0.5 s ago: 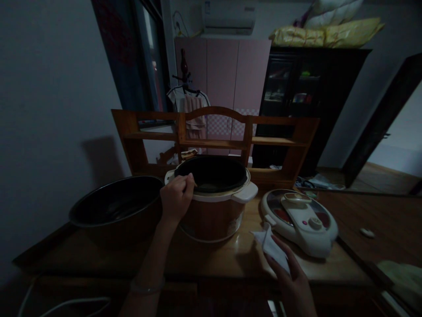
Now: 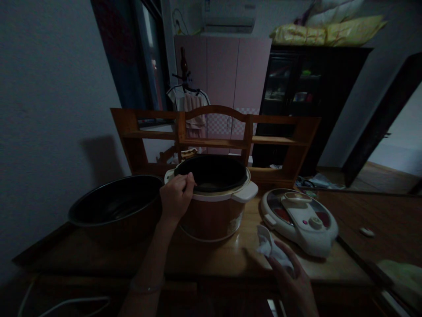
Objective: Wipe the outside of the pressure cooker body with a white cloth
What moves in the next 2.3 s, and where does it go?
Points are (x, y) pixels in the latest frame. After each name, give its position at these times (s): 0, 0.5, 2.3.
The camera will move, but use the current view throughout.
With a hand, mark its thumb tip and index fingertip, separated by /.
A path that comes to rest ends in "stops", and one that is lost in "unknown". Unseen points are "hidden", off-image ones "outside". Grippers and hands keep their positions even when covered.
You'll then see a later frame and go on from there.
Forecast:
white cloth: (272, 248) (274, 257) (265, 213)
right hand: (272, 253)/(275, 243) (282, 260)/(280, 255) (271, 217)/(273, 200)

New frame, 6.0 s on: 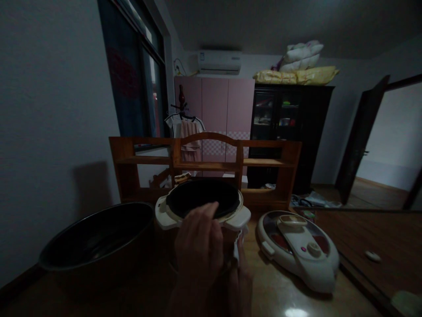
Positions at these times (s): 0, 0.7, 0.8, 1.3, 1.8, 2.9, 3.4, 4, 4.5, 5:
left hand: (216, 231)/(222, 211) (199, 222)/(206, 210) (197, 221)/(205, 210) (192, 208)/(196, 209) (197, 197)/(192, 210) (194, 199)/(195, 205) (171, 195)/(183, 212) (174, 197)/(179, 212) stops
right hand: (235, 259)/(239, 238) (236, 256)/(241, 237) (236, 256)/(240, 237) (236, 257)/(241, 237) (236, 257)/(240, 237) (236, 257)/(240, 236) (235, 257)/(239, 238) (228, 261)/(237, 236) (236, 250)/(239, 232) (238, 248)/(237, 233)

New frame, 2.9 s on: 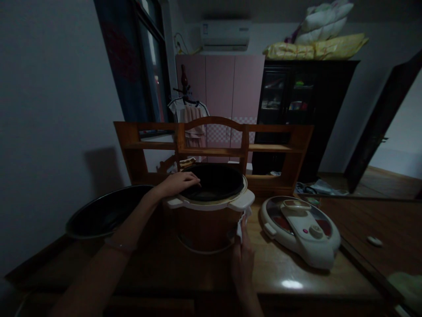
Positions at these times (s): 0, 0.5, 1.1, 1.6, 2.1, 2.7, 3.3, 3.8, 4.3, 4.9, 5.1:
left hand: (199, 181)/(200, 187) (177, 176)/(189, 192) (179, 178)/(185, 192) stops
right hand: (239, 234)/(243, 217) (238, 234)/(243, 218) (232, 237)/(241, 216) (240, 228)/(243, 212) (242, 226)/(241, 213) (238, 239)/(238, 227) (239, 241)/(239, 229) (239, 242)/(240, 230) (239, 243)/(240, 230) (240, 231)/(238, 221) (234, 230)/(240, 213)

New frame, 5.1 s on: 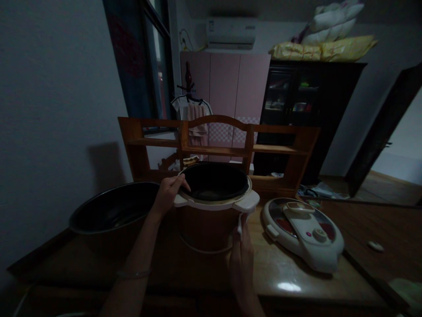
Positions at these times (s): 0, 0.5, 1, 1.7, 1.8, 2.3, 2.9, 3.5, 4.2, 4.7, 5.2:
white cloth: (241, 224) (241, 228) (230, 235) (231, 234) (229, 234) (237, 239) (232, 239) (230, 237) (234, 236) (237, 233) (236, 232)
right hand: (238, 231)/(244, 213) (230, 240)/(246, 221) (220, 257)/(238, 229) (223, 256)/(239, 229) (221, 258)/(237, 230) (226, 256)/(241, 233) (224, 259)/(239, 233) (221, 258)/(237, 232) (224, 255)/(241, 229) (229, 249)/(243, 225) (228, 250)/(243, 225)

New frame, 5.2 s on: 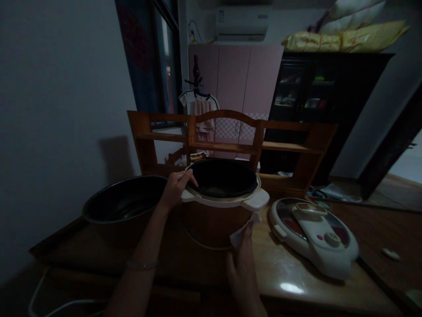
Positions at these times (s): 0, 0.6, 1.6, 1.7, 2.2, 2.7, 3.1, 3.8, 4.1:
white cloth: (243, 231) (245, 228) (243, 231) (244, 232) (241, 227) (242, 235) (232, 245) (236, 245) (240, 240)
right hand: (234, 248)/(251, 224) (236, 243)/(253, 219) (234, 246)/(251, 222) (234, 249)/(250, 225) (233, 242)/(251, 216) (233, 254)/(248, 229) (224, 269)/(238, 241) (229, 268)/(242, 240) (232, 261)/(246, 233)

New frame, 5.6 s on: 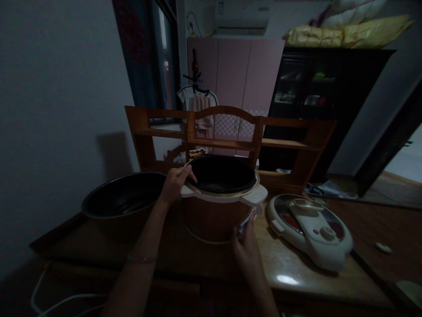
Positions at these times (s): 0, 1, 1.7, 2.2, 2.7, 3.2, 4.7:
white cloth: (247, 219) (244, 226) (243, 229) (242, 223) (244, 217) (246, 224) (235, 223)
right hand: (237, 232)/(255, 210) (234, 245)/(250, 218) (232, 247)/(248, 222) (233, 239)/(251, 213) (236, 229)/(253, 203) (235, 237)/(251, 214) (229, 250)/(238, 219)

